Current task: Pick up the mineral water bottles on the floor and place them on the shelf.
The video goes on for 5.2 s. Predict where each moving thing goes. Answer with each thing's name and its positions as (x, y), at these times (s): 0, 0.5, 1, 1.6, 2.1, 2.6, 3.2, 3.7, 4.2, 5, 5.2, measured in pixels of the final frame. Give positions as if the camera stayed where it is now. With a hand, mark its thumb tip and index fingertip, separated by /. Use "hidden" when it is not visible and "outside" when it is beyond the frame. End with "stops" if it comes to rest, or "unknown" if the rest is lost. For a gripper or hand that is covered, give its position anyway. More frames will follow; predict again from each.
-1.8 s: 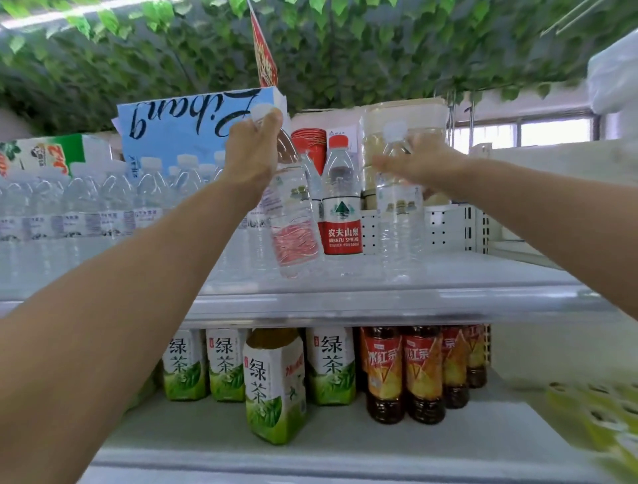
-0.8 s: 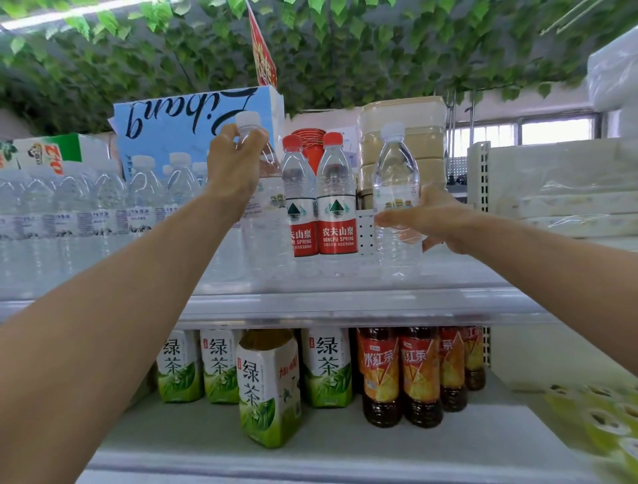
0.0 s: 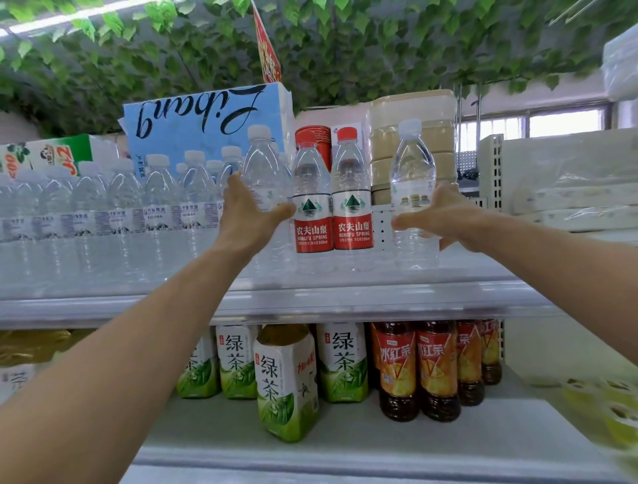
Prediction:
clear white-capped water bottle: (265, 200) (250, 202) (249, 202) (236, 204) (205, 204) (202, 208) (205, 206) (202, 207) stops
clear white-capped water bottle: (414, 195) (417, 194) (417, 196) (418, 195) (413, 193) (262, 197) (262, 205) (260, 205) (252, 206) stops
left hand: (296, 205)/(253, 175) (285, 211)/(235, 186) (286, 224)/(227, 191) (266, 233)/(226, 209) (229, 239)/(203, 213) (225, 238)/(194, 208) (223, 239)/(197, 210) (222, 239)/(199, 211) stops
right hand: (388, 229)/(421, 213) (394, 226)/(419, 212) (394, 227)/(416, 210) (393, 225)/(430, 206) (383, 224)/(414, 206) (244, 231)/(262, 216) (248, 253)/(291, 225) (237, 247)/(291, 219) (242, 251)/(275, 227) (225, 257)/(282, 220) (235, 257)/(281, 224)

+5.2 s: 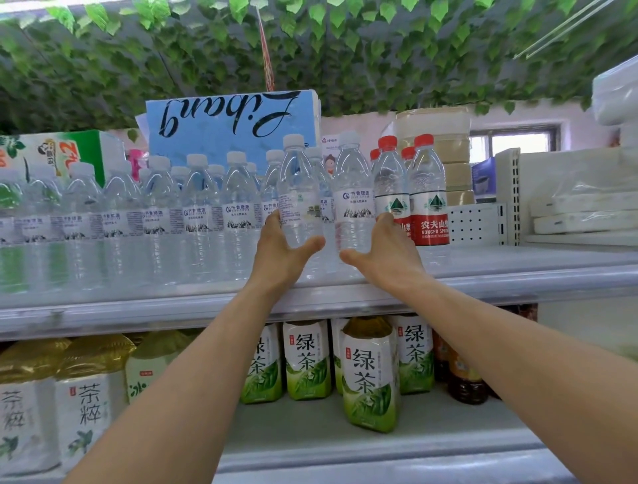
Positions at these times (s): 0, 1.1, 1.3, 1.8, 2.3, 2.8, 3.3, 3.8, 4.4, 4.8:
clear white-capped water bottle: (300, 205) (300, 204) (300, 204) (299, 202) (305, 202) (309, 205) (312, 208) (316, 209) stops
left hand: (322, 235)/(293, 210) (324, 235)/(293, 209) (323, 235)/(295, 210) (326, 247)/(294, 222) (330, 249)/(285, 230) (317, 256)/(292, 211) (322, 254)/(295, 222) (327, 252)/(303, 206) (328, 251)/(307, 213) (327, 252)/(306, 217)
right hand: (340, 252)/(377, 221) (341, 250)/(378, 221) (341, 251)/(377, 222) (308, 223)/(318, 216) (302, 229)/(326, 223) (303, 237)/(330, 220) (307, 239)/(331, 226) (357, 247)/(369, 205) (352, 248)/(374, 214) (353, 247)/(370, 214)

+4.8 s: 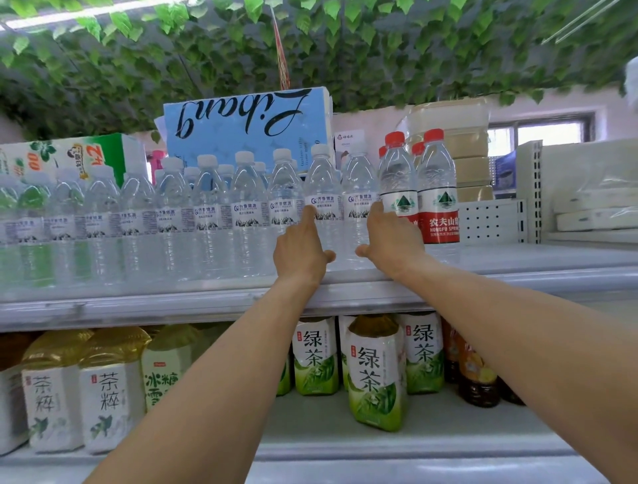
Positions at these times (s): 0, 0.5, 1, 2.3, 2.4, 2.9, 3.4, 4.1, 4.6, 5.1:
red-capped Nongfu Spring bottle: hidden hidden hidden outside outside outside outside outside outside (550, 158)
red-capped Nongfu Spring bottle: hidden hidden hidden outside outside outside outside outside (537, 434) (467, 250)
left hand: (333, 250)/(312, 215) (339, 251)/(318, 220) (386, 410)/(359, 366) outside outside outside outside outside (531, 324)/(533, 365) (476, 175)/(473, 207)
right hand: (358, 245)/(376, 212) (368, 246)/(371, 214) (438, 390)/(432, 352) outside outside outside outside outside outside/(616, 293) (586, 78)/(527, 120)

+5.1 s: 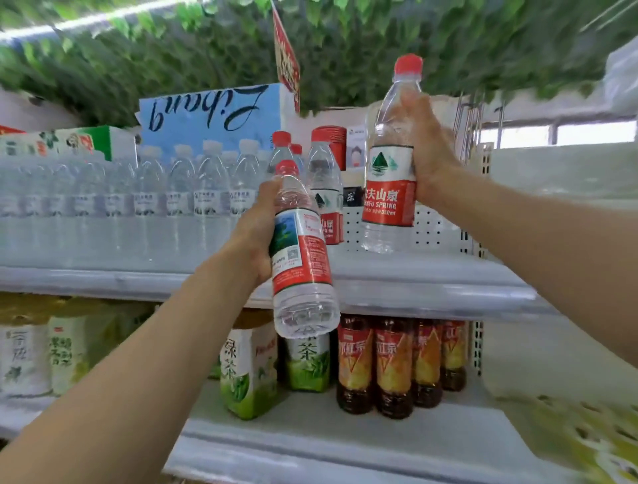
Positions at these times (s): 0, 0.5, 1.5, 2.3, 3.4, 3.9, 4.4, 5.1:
red-capped Nongfu Spring bottle: (394, 163) (375, 196) (358, 201) (351, 165) hidden hidden hidden hidden
red-capped Nongfu Spring bottle: (300, 251) (304, 256) (311, 257) (306, 178) (366, 196) (366, 197) (369, 198) (366, 210)
left hand: (294, 178)/(308, 209) (302, 184)/(312, 217) (302, 187)/(311, 216) (296, 108)/(290, 152) (316, 194)/(302, 161) (313, 244)/(298, 200) (314, 240)/(300, 200) (252, 483)/(248, 413)
right hand: (393, 81)/(378, 123) (366, 143)/(353, 169) (354, 238)/(356, 221) (293, 238)/(327, 185) (345, 222)/(355, 216) (343, 250)/(351, 232) (342, 241)/(356, 228) (320, 466)/(325, 413)

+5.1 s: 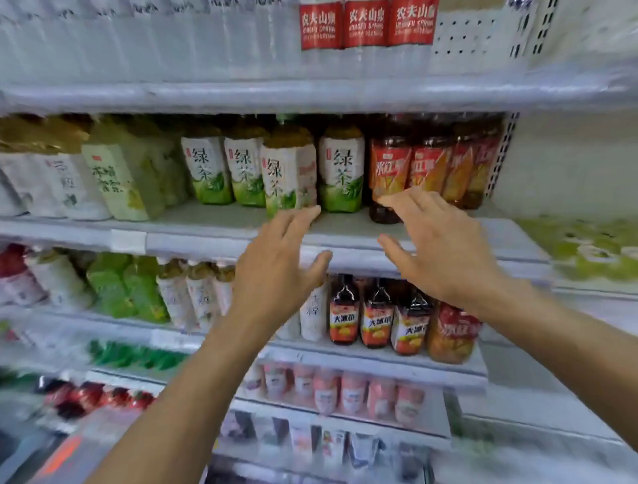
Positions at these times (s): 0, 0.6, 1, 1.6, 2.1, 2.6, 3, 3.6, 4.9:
purple-tinted Ganten bottle: hidden outside outside outside outside (354, 473) (421, 401) (461, 128) outside
purple-tinted Ganten bottle: hidden outside outside outside outside (317, 482) (362, 392) (386, 180) (412, 66)
left hand: (327, 250)/(316, 206) outside outside outside outside (304, 403)/(317, 414) (375, 303)/(377, 315) (418, 15)/(402, 87) outside
right hand: (382, 237)/(383, 203) outside/(325, 466) outside outside outside (348, 404)/(340, 420) (396, 304)/(384, 326) outside/(429, 42) outside

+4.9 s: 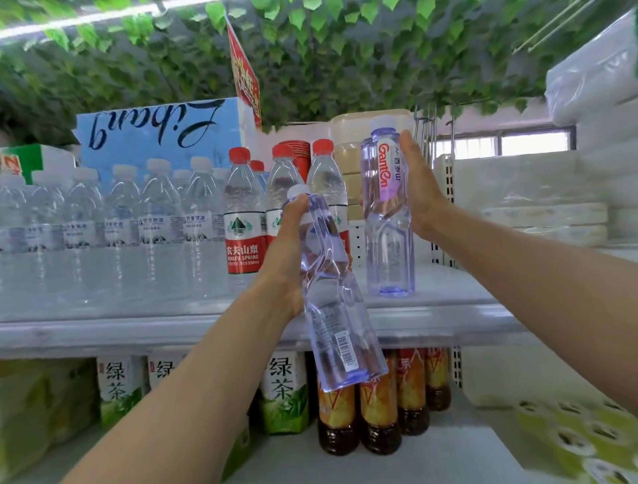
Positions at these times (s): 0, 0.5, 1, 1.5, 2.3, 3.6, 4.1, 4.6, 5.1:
purple-tinted Ganten bottle: (388, 210) (378, 212) (366, 215) (367, 215) (349, 195) (349, 195) (349, 195) hidden hidden
purple-tinted Ganten bottle: (331, 289) (337, 291) (341, 295) (337, 291) (341, 199) (379, 210) (373, 214) (367, 215) (367, 214)
left hand: (313, 199)/(335, 224) (320, 191)/(332, 221) (322, 194)/(331, 226) (327, 190)/(334, 223) (287, 130)/(330, 151) (348, 264)/(312, 191) (346, 264)/(312, 190) (347, 264)/(312, 191) (346, 255)/(312, 192)
right hand: (399, 133)/(367, 158) (365, 259)/(396, 249) (354, 257)/(375, 241) (364, 248)/(379, 232) (331, 244)/(337, 224) (356, 253)/(370, 227) (353, 255)/(371, 231) (351, 254)/(367, 235) (360, 248)/(381, 221)

